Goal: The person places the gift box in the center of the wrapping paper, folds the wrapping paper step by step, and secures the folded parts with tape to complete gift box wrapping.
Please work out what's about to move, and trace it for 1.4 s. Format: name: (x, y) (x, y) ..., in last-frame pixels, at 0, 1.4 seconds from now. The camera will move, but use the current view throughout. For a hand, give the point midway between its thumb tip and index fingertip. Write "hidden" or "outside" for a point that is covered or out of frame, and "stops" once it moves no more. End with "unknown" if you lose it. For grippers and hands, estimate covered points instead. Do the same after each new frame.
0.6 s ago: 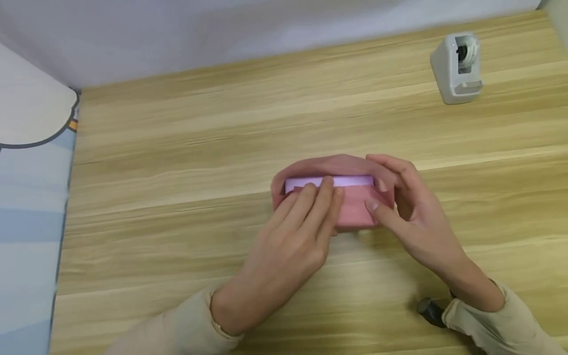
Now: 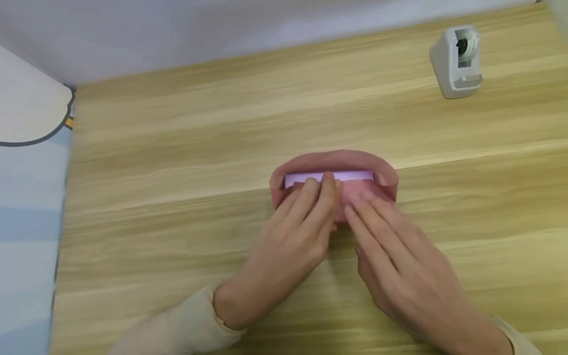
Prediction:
left hand: (328, 195) (336, 207)
right hand: (357, 224) (391, 211)

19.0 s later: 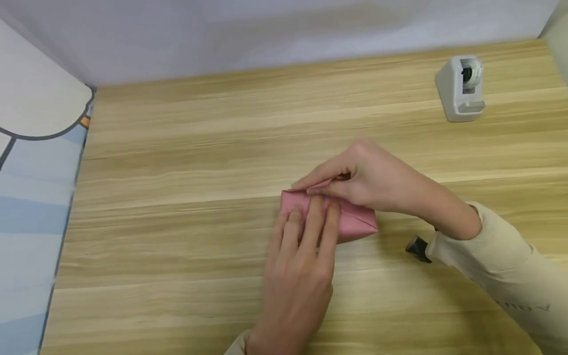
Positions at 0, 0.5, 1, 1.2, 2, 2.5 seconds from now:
left hand: (320, 217) (312, 218) (310, 221) (310, 223) (319, 225) (298, 215)
right hand: (302, 190) (318, 194) (325, 194) (318, 205) (322, 209) (325, 209)

